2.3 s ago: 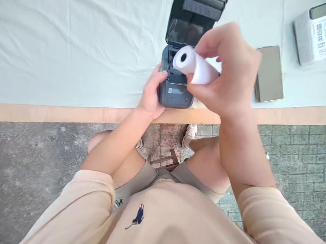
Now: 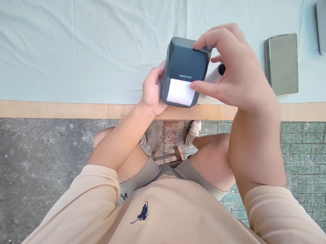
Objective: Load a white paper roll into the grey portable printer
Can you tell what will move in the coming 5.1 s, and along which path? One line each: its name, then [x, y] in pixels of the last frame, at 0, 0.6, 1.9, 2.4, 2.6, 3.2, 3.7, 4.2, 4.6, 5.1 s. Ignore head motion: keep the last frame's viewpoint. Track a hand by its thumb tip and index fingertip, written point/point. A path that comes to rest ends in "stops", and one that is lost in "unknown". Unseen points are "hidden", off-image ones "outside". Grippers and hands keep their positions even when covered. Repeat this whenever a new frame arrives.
grey portable printer: [185, 72] [187, 68] [185, 65] [185, 64] [185, 65] [180, 69] [177, 63] [184, 66] [183, 71] [184, 72]
white paper roll with small core: [180, 91] [190, 79] [254, 59] stops
white paper roll with wide black core: [217, 74] [217, 74] [217, 74] [220, 71] [250, 38] [189, 65] [177, 62] [183, 76] [183, 93] [183, 91]
left hand: [163, 63]/[174, 69] [175, 63]/[185, 64] [163, 54]/[181, 59] [167, 53]/[183, 56] [167, 57]/[184, 61] [173, 69]/[178, 61] [162, 59]/[172, 65] [179, 76]/[176, 64] [179, 76]/[178, 62] [162, 64]/[174, 67]
right hand: [195, 86]/[194, 55] [197, 75]/[193, 68] [256, 72]/[271, 60] [217, 78]/[231, 63] [243, 50]/[259, 37] [191, 69]/[183, 60] [186, 76]/[179, 70] [223, 19]/[219, 15] [183, 71]/[186, 39] [188, 83]/[194, 40]

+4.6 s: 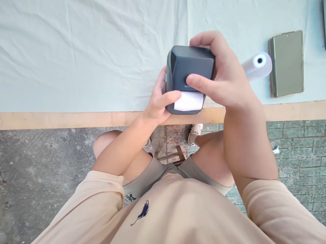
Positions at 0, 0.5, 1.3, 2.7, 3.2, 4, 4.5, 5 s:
grey portable printer: [188, 79] [188, 78] [188, 76] [181, 71] [183, 71] [183, 79] [183, 71] [194, 81]
white paper roll with small core: [256, 66] [256, 66] [256, 66] [256, 66] [256, 66] [198, 63] [185, 79] [194, 102]
white paper roll with wide black core: [189, 101] [187, 97] [193, 87] [213, 53] [215, 63] stops
left hand: [184, 85]/[182, 68] [165, 70]/[178, 73] [169, 70]/[185, 70] [158, 61]/[178, 63] [158, 60]/[178, 62] [166, 63]/[181, 58] [177, 77]/[175, 62] [188, 88]/[184, 61]
right hand: [188, 79]/[191, 47] [193, 90]/[199, 47] [196, 82]/[189, 75] [211, 66]/[210, 47] [275, 59]/[309, 28] [199, 76]/[189, 54] [186, 87]/[189, 89] [221, 54]/[208, 31]

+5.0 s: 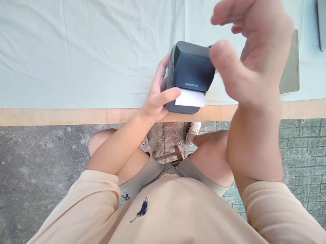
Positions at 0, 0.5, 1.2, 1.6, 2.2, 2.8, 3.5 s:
grey portable printer: [190, 77] [186, 80] [186, 69] [187, 73] [180, 66] [181, 67] [181, 77]
white paper roll with small core: [190, 98] [188, 89] [185, 78] [196, 74] [254, 55] [255, 53] [257, 49]
white paper roll with wide black core: [211, 60] [211, 60] [211, 60] [211, 60] [211, 60] [211, 60] [191, 65]
right hand: [215, 46]/[203, 23] [186, 87]/[182, 57] [215, 39]/[217, 55] [201, 80]/[193, 63] [236, 57]/[249, 38] [204, 67]/[220, 46] [193, 68]/[180, 60]

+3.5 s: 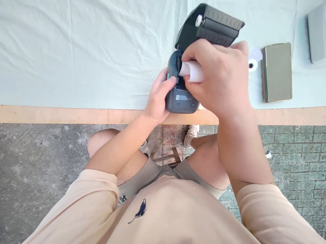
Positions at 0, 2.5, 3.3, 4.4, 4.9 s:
grey portable printer: [182, 81] [193, 76] [180, 73] [186, 72] [188, 75]
white paper roll with small core: [254, 60] [254, 60] [254, 60] [202, 111] [191, 86]
white paper roll with wide black core: [193, 70] [192, 89] [220, 69] [218, 81] [218, 81]
left hand: [173, 74]/[180, 70] [185, 80]/[187, 73] [158, 67]/[175, 70] [171, 70]/[183, 71] [180, 82]/[183, 73]
right hand: [194, 74]/[182, 66] [198, 87]/[190, 79] [204, 79]/[211, 66] [205, 116]/[200, 100] [193, 81]/[189, 68]

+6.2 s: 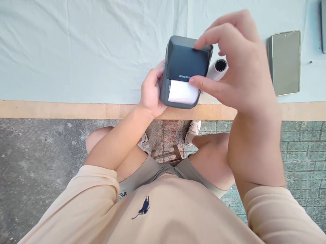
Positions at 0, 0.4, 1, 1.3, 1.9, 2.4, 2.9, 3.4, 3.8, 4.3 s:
white paper roll with small core: [183, 93] [187, 81] [191, 81] [194, 82] [261, 51] [255, 59] stops
white paper roll with wide black core: [218, 70] [218, 70] [218, 70] [218, 70] [218, 70] [218, 70] [218, 65] [224, 51] [198, 66] [197, 62]
left hand: [164, 65]/[174, 70] [166, 59]/[189, 63] [181, 67]/[187, 68] [183, 70]/[188, 67] [173, 60]/[182, 65] [175, 61]/[185, 60] [175, 61]/[185, 55] [173, 61]/[184, 61] [180, 68]/[184, 60] [179, 68]/[182, 61]
right hand: [193, 79]/[196, 55] [214, 35]/[209, 48] [202, 74]/[189, 52] [202, 76]/[191, 57] [256, 52]/[264, 23] [212, 82]/[215, 71] [212, 73]/[216, 62] [217, 55]/[240, 36] [200, 81]/[202, 63] [201, 72]/[208, 61]

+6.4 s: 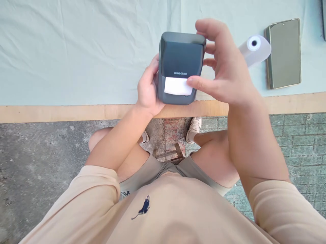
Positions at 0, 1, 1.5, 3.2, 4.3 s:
grey portable printer: [181, 68] [175, 64] [173, 62] [177, 65] [179, 68]
white paper roll with small core: [254, 50] [254, 50] [254, 50] hidden [186, 55]
white paper roll with wide black core: [178, 86] [228, 35] [219, 57] [222, 65] hidden
left hand: [157, 58]/[168, 59] [158, 59]/[171, 61] [157, 59]/[166, 56] [167, 62]/[171, 55] [169, 65]/[172, 55]
right hand: [185, 85]/[189, 30] [239, 41]/[227, 13] [209, 72]/[214, 53] unknown

